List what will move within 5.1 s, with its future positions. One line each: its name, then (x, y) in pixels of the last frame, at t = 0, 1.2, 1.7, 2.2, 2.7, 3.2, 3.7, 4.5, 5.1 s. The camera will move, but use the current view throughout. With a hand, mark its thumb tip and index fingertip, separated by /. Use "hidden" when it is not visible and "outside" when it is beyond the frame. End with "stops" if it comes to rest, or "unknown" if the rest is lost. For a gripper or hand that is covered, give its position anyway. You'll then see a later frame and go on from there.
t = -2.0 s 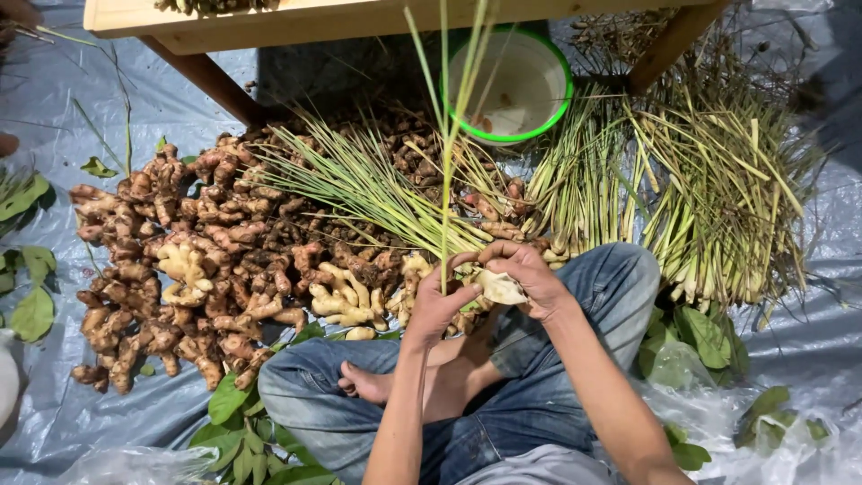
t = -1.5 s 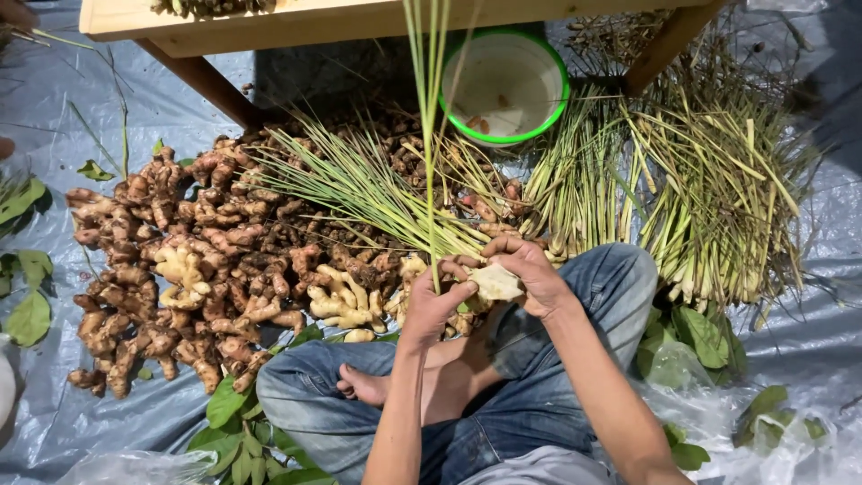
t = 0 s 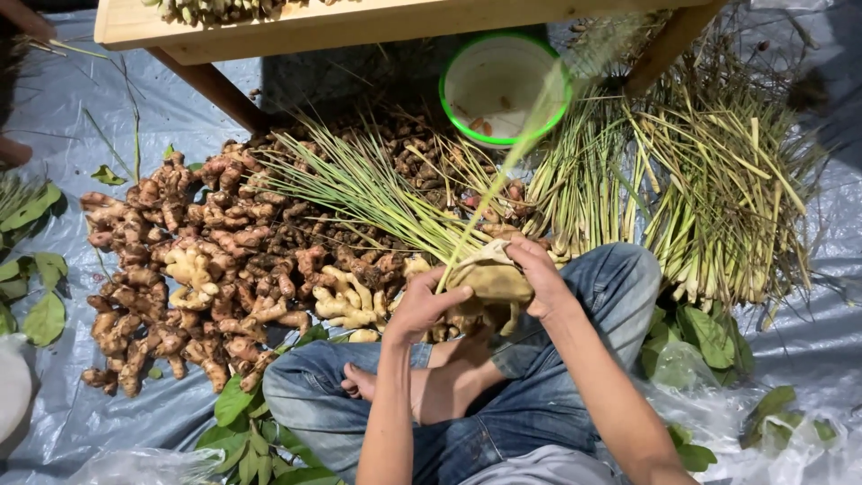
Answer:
stained yellowish cloth: (490, 280) (468, 295) (482, 297) (477, 307) (482, 305) (472, 309) (469, 318) (472, 320) (472, 325)
pale lemongrass stalk: (493, 189) (435, 171) (443, 191) (426, 170) (342, 198) (376, 193) (372, 194) (369, 210) (359, 212)
left hand: (473, 293)/(463, 289) (446, 257)/(448, 258) (442, 269)/(446, 267) (432, 266)/(443, 266) (371, 246)/(389, 229) (405, 241)/(419, 220) (389, 237)/(409, 231) (387, 245)/(402, 239) (384, 241)/(395, 232)
right hand: (504, 243)/(501, 240) (475, 307)/(472, 286) (479, 304)/(478, 291) (471, 310)/(470, 297) (479, 305)/(478, 292) (467, 306)/(468, 291) (460, 315)/(460, 300) (466, 310)/(468, 296) (469, 312)/(472, 296)

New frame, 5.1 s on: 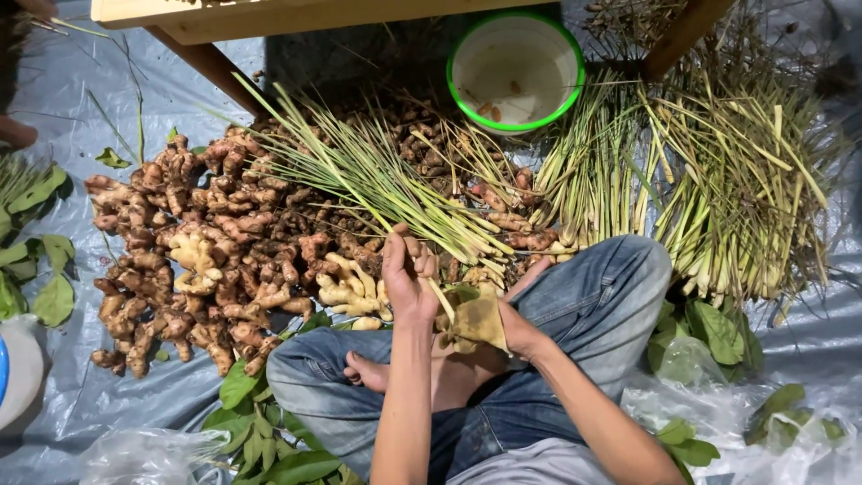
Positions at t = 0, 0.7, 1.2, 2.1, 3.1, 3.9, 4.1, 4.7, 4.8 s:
stained yellowish cloth: (478, 321) (480, 307) (480, 306) (484, 308) (490, 283) (513, 250) (514, 248) (532, 229) (537, 223)
pale lemongrass stalk: (364, 205) (386, 191) (407, 196) (386, 211) (459, 201) (519, 182) (522, 188) (549, 186) (553, 183)
left hand: (389, 235)/(400, 226) (420, 240)/(428, 229) (437, 243)/(443, 233) (411, 238)/(413, 228) (459, 274)/(448, 264) (479, 300)/(477, 283) (484, 298)/(491, 292) (483, 293)/(495, 298) (483, 297)/(494, 306)
right hand: (476, 307)/(480, 291) (471, 299)/(476, 283) (469, 296)/(475, 280) (483, 293)/(492, 276) (471, 283)/(483, 266) (515, 240)/(527, 229) (523, 242)/(528, 230) (527, 216)/(538, 211) (541, 217)/(547, 209)

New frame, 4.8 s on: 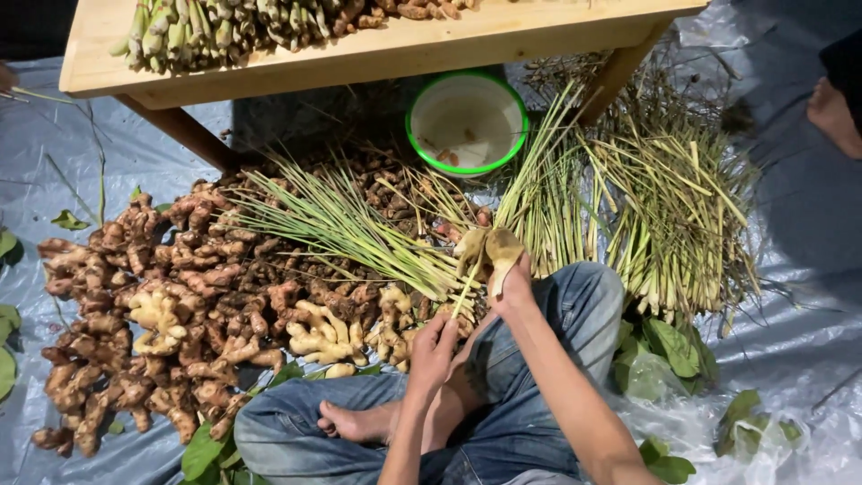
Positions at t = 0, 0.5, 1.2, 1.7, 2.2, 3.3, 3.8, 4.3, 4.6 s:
stained yellowish cloth: (496, 251) (513, 236) (539, 218) (608, 180) (548, 208) (425, 153) outside outside outside
pale lemongrass stalk: (505, 213) (509, 219) (515, 233) (492, 258) (219, 192) outside outside outside outside
left hand: (452, 323)/(462, 330) (451, 331)/(460, 340) (441, 342)/(453, 353) (393, 362)/(404, 370) (347, 306)/(351, 305) (388, 91)/(377, 54) (373, 183)/(371, 168) (404, 274)/(402, 262) (399, 273)/(402, 262)
right hand: (499, 245)/(503, 237) (519, 227)/(521, 215) (552, 193)/(547, 193) (630, 155)/(608, 167) (564, 195)/(555, 187) (420, 155)/(415, 154) outside outside outside

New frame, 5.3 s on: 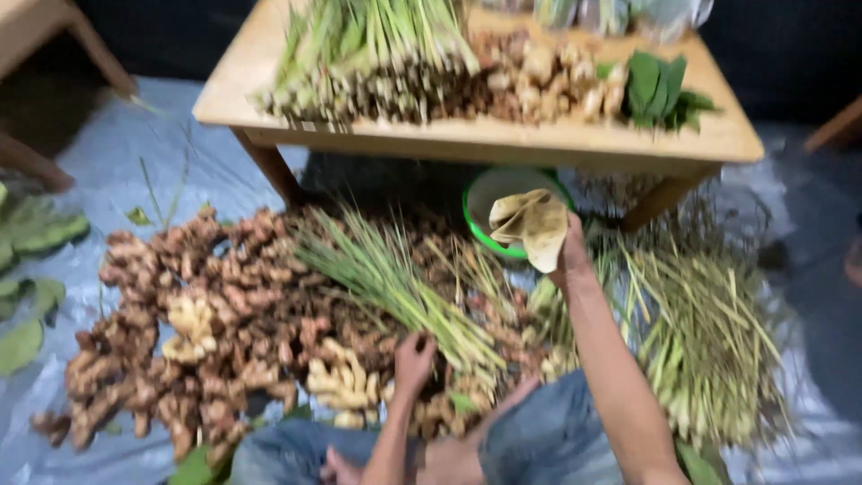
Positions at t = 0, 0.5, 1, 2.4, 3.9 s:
stained yellowish cloth: (532, 224) (523, 332) (514, 332) (485, 384) (491, 384)
left hand: (433, 342)/(432, 336) (436, 345)/(427, 344) (453, 336)/(437, 348) (457, 338)/(459, 336) (438, 333)/(438, 327)
right hand: (537, 217)/(529, 206) (532, 305)/(516, 296) (534, 312)/(530, 322) (491, 374)/(488, 377) (498, 359)/(486, 367)

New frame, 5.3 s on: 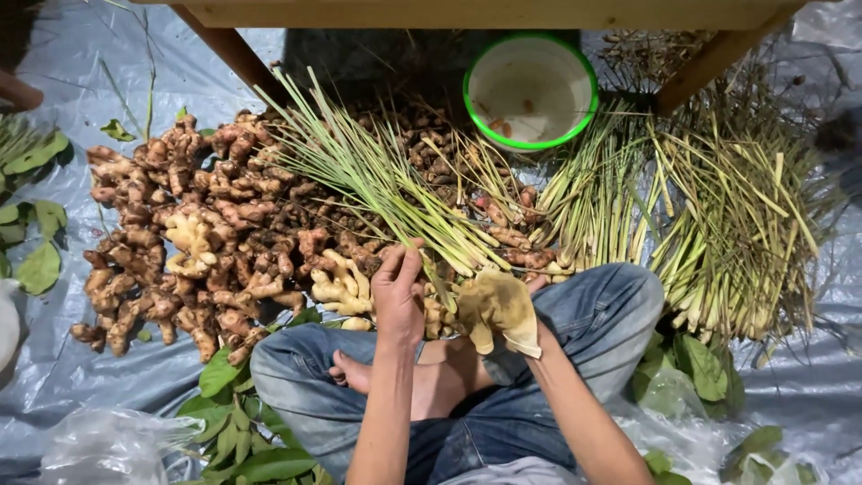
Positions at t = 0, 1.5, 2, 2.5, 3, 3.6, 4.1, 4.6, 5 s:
stained yellowish cloth: (498, 309) (490, 297) (496, 306) (497, 299) (508, 290) (518, 271) (523, 254) (528, 230) (533, 218)
green leafy lemongrass stalk: (384, 209) (409, 201) (408, 208) (449, 202) (495, 192) (521, 206) (521, 212) (511, 225) (505, 237)
left hand: (413, 247)/(418, 239) (446, 250)/(445, 249) (442, 251)/(444, 247) (448, 265)/(456, 252) (474, 289)/(472, 281) (485, 290)/(488, 288) (482, 285)/(490, 294) (467, 300)/(474, 314) (447, 321)/(448, 326)
right hand: (507, 275)/(483, 282) (515, 281)/(482, 278) (485, 298)/(477, 285) (481, 284)/(479, 291) (487, 274)/(489, 286) (503, 251)/(508, 268) (509, 227)/(515, 248) (516, 209)/(519, 226) (529, 197)/(525, 204)

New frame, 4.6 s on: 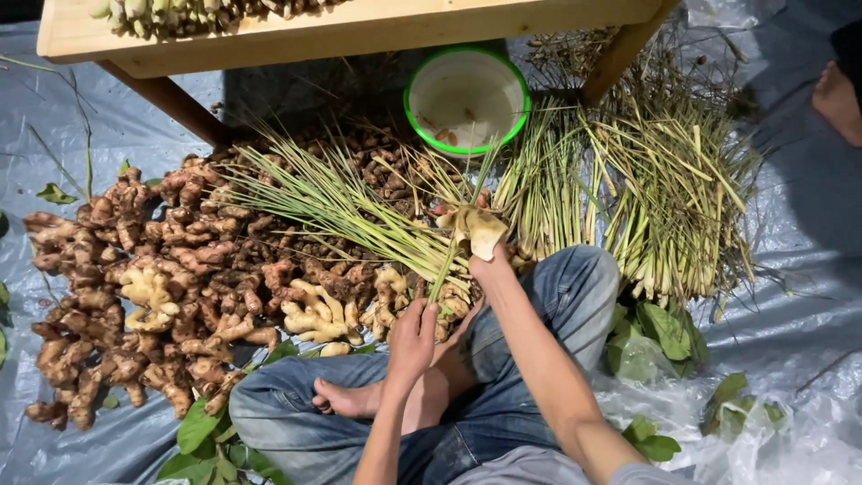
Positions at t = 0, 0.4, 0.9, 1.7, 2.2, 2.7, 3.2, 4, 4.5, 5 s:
stained yellowish cloth: (478, 229) (480, 217) (505, 201) (484, 259) (459, 271) (453, 250) (436, 21) outside outside outside
green leafy lemongrass stalk: (461, 226) (457, 238) (459, 243) (341, 191) (325, 173) (346, 99) outside outside hidden hidden
left hand: (429, 304)/(438, 317) (413, 329)/(415, 334) (387, 353)/(389, 354) (379, 299)/(384, 289) (393, 255)/(397, 239) (382, 227)/(374, 198) (389, 251)/(359, 233) (414, 263)/(380, 239) (416, 265)/(378, 238) (403, 262)/(370, 236)
right hand: (464, 210)/(468, 226) (473, 197)/(471, 204) (502, 175)/(500, 195) (482, 138)/(498, 157) (473, 113)/(487, 127) (484, 88)/(499, 99) (474, 33)/(487, 42) outside outside outside

